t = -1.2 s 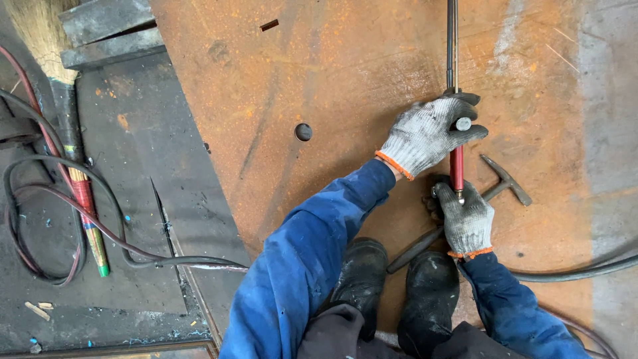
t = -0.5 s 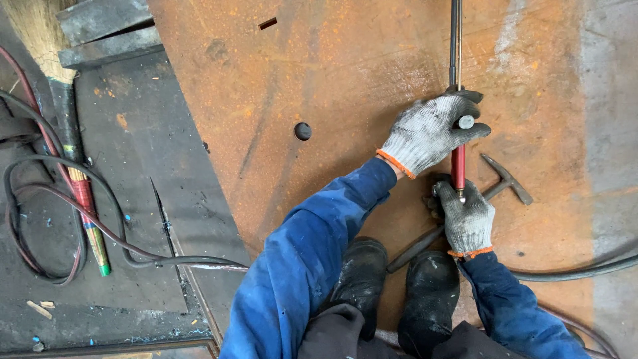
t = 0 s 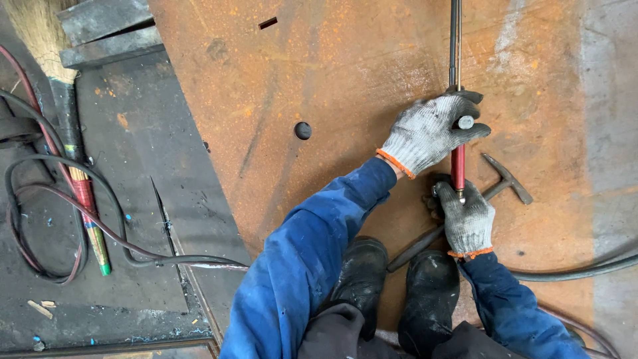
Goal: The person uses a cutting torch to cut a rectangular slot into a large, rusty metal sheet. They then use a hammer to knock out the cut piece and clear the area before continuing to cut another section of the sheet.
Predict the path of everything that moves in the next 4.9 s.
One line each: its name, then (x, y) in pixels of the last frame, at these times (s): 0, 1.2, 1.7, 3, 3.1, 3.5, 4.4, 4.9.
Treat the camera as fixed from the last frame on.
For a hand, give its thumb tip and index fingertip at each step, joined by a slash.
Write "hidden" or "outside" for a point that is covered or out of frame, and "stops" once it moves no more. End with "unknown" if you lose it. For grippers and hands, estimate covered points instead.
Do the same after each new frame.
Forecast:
left hand: (487, 131)/(475, 104) (486, 132)/(472, 108) (484, 133)/(471, 105) (481, 131)/(467, 101) (481, 131)/(467, 101) (481, 131)/(466, 102) (479, 132)/(463, 104) (477, 132)/(461, 104)

